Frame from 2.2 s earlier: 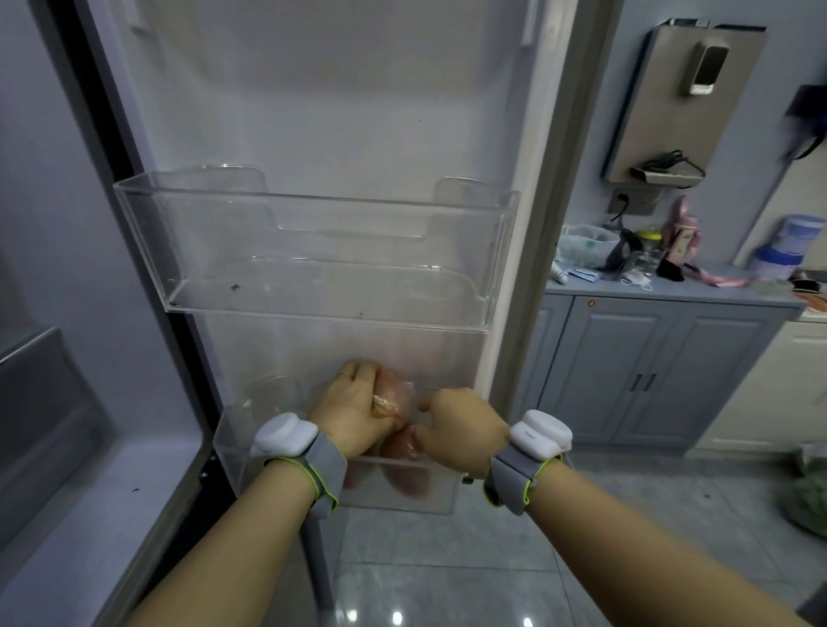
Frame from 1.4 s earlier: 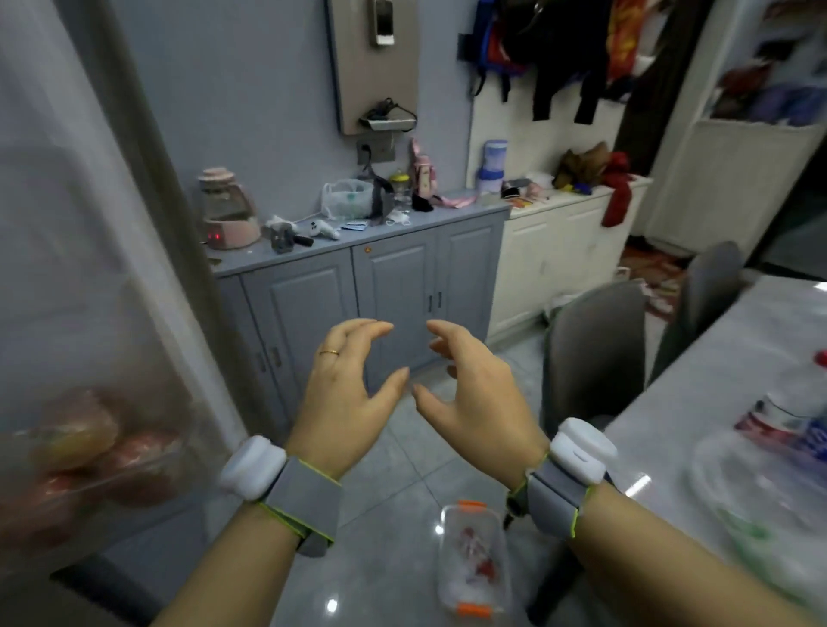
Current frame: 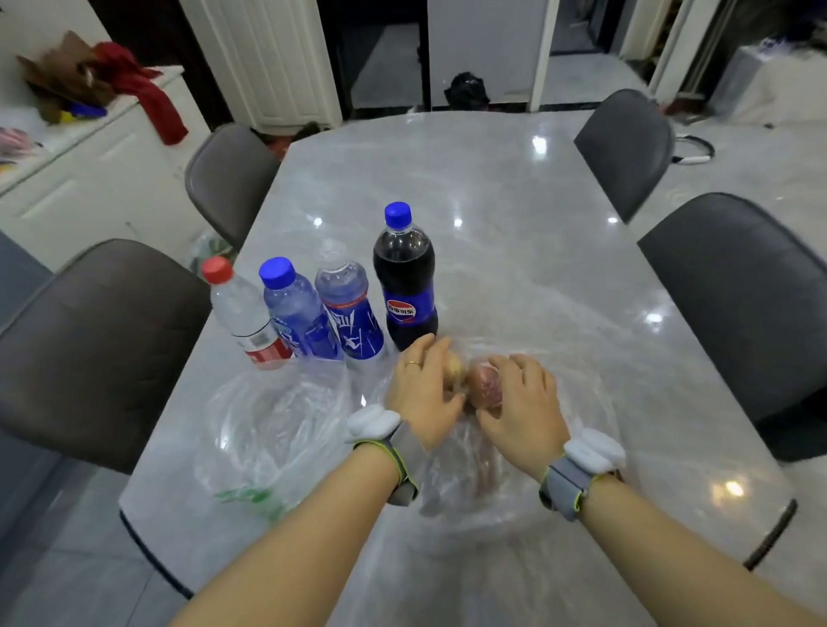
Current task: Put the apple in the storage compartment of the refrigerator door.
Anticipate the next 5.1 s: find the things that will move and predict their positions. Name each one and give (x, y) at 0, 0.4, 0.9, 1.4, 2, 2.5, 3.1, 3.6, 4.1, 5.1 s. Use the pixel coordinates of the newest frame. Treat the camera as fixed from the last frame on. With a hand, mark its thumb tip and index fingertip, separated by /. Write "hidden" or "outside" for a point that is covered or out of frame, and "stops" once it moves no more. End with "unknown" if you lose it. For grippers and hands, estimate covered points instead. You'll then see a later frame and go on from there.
wrapped yellowish apple: (447, 370) (449, 374) (416, 377) outside hidden hidden hidden hidden hidden hidden
wrapped red apple: (487, 384) (486, 380) (460, 385) outside hidden hidden hidden hidden hidden hidden
left hand: (460, 392)/(444, 334) (447, 404)/(466, 354) (418, 395)/(422, 341) outside unknown
right hand: (479, 411)/(490, 366) (484, 413)/(476, 358) (450, 416)/(455, 356) outside unknown

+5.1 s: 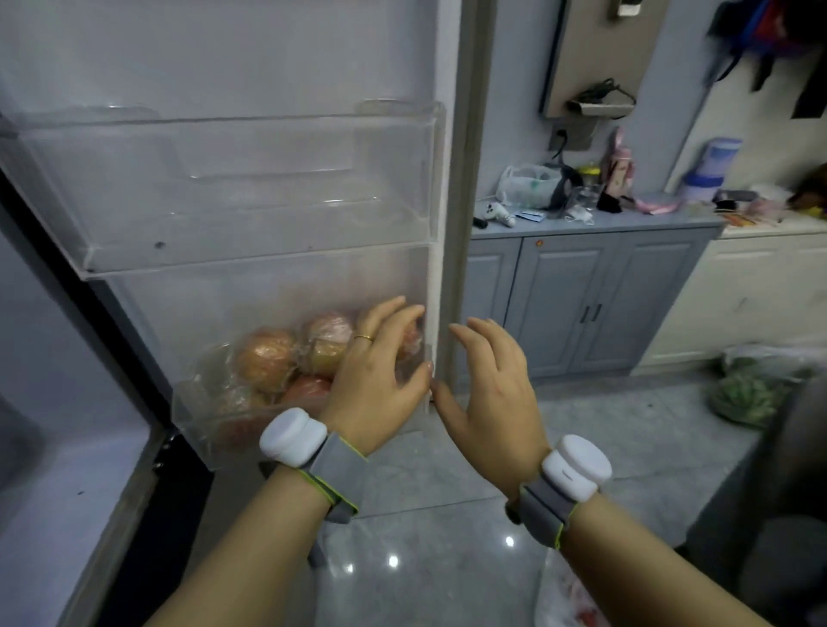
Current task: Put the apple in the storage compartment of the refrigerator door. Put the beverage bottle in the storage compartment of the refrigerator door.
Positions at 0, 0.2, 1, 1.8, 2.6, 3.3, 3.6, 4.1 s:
left hand: (428, 359)/(421, 305) (536, 367)/(527, 301) outside outside outside outside outside/(821, 140) outside
right hand: (436, 376)/(454, 327) (537, 376)/(559, 328) outside outside outside outside outside outside

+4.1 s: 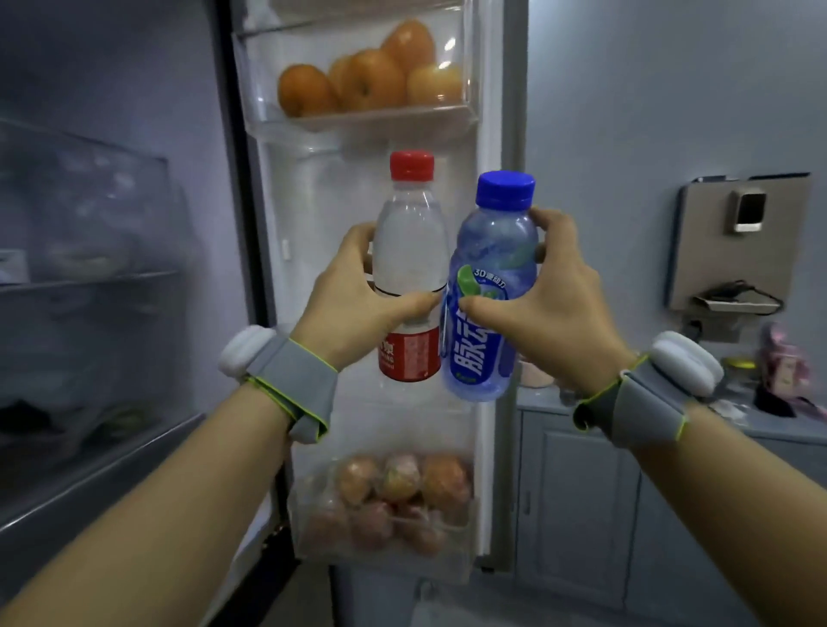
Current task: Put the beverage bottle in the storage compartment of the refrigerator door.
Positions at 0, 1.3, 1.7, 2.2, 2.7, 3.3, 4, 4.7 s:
red-capped water bottle: (410, 269) (305, 305) (302, 311) (303, 304) stops
blue-capped blue drink bottle: (488, 287) (350, 305) (349, 315) stops
left hand: (442, 293)/(396, 229) (329, 299)/(300, 266) (331, 308)/(296, 269) (434, 285)/(417, 248) outside unknown
right hand: (462, 301)/(513, 218) (334, 296)/(367, 262) (330, 314)/(367, 270) (433, 287)/(467, 249) outside unknown

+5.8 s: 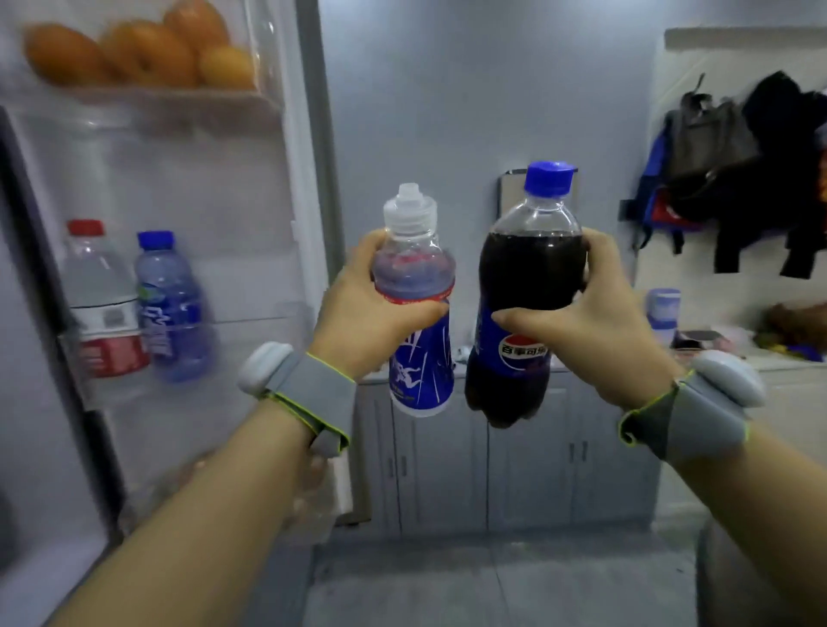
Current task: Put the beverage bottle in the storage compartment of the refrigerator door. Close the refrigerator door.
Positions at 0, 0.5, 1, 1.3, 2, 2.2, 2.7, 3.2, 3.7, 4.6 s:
white-capped sports drink bottle: (415, 304) (41, 176) (50, 192) (105, 230) (154, 271) (159, 275) (159, 275) (159, 275) (159, 275) hidden
Pepsi bottle: (526, 296) (195, 172) (154, 177) (179, 218) (206, 261) (216, 265) (216, 265) (216, 265) (216, 265) hidden
refrigerator door: (187, 310) (187, 310) (187, 310) (187, 310) (187, 310) (187, 310) (211, 302) (214, 313) (126, 314) outside
left hand: (449, 304)/(408, 240) (180, 199)/(119, 127) (184, 211)/(135, 155) (205, 245)/(162, 192) (221, 279)/(184, 248) (217, 288)/(168, 240) (296, 317)/(287, 313) (251, 334)/(231, 351) (51, 400)/(30, 403) outside
right hand: (498, 318)/(545, 232) (257, 204)/(312, 124) (220, 195)/(278, 146) (229, 232)/(277, 188) (238, 279)/(274, 232) (258, 292)/(278, 231) (305, 288)/(297, 261) (275, 340)/(259, 300) (111, 391)/(75, 368) outside

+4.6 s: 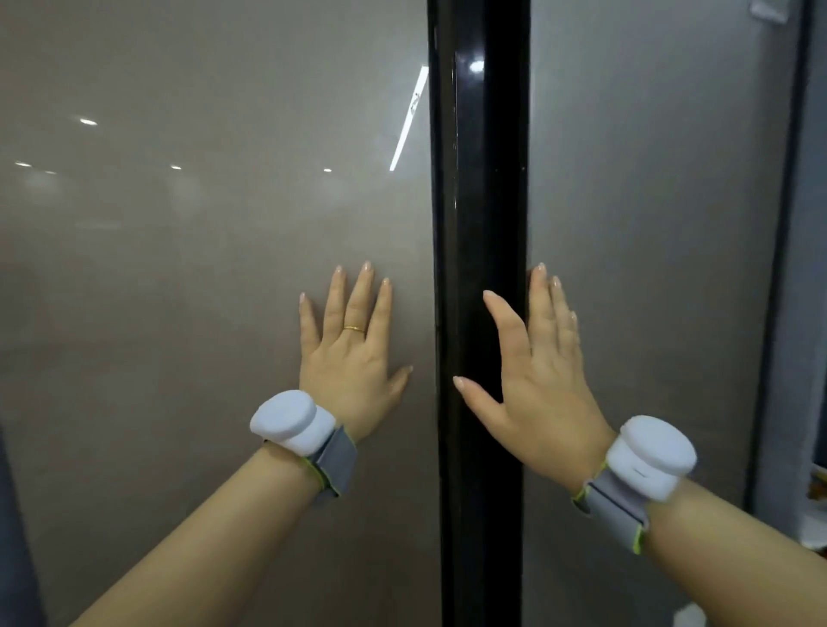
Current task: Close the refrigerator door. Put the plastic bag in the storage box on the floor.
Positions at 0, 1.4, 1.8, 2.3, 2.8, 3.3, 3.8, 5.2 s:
refrigerator door: (640, 323) (614, 389) (614, 389) hidden hidden hidden hidden hidden
left hand: (407, 369)/(382, 282) (757, 399)/(718, 330) outside unknown
right hand: (460, 376)/(491, 289) (790, 420)/outside unknown

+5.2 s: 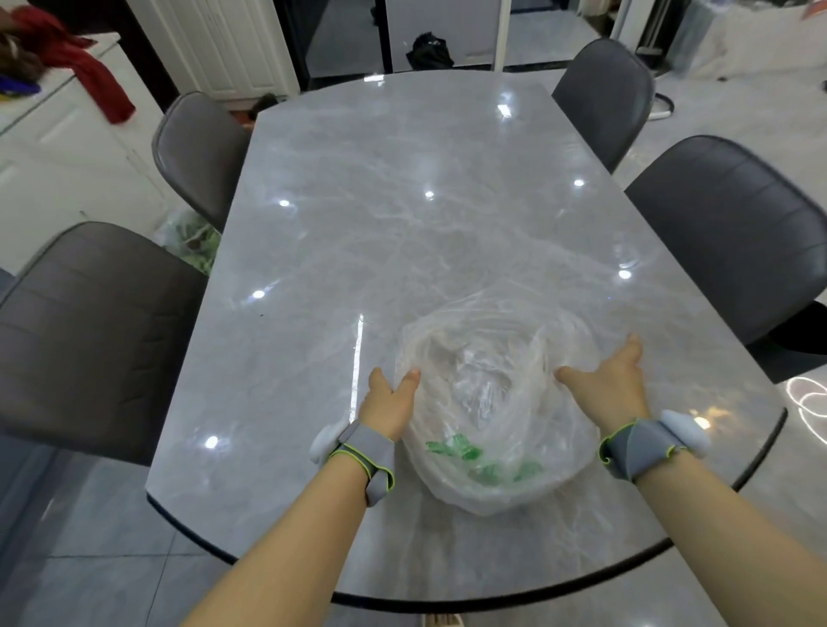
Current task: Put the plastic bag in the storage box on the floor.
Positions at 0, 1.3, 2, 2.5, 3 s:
clear plastic bag with green print: (481, 407) (113, 608) (222, 568) (268, 562) (289, 560)
large clear plastic bag: (501, 401) outside (139, 585) (215, 571) (249, 564)
left hand: (419, 363)/(377, 365) outside (139, 601)/(114, 573) (233, 575)/(186, 554) (252, 578)/(235, 552)
right hand: (557, 366)/(628, 335) outside (191, 578)/(162, 563) (245, 575)/(233, 551) (267, 583)/(257, 560)

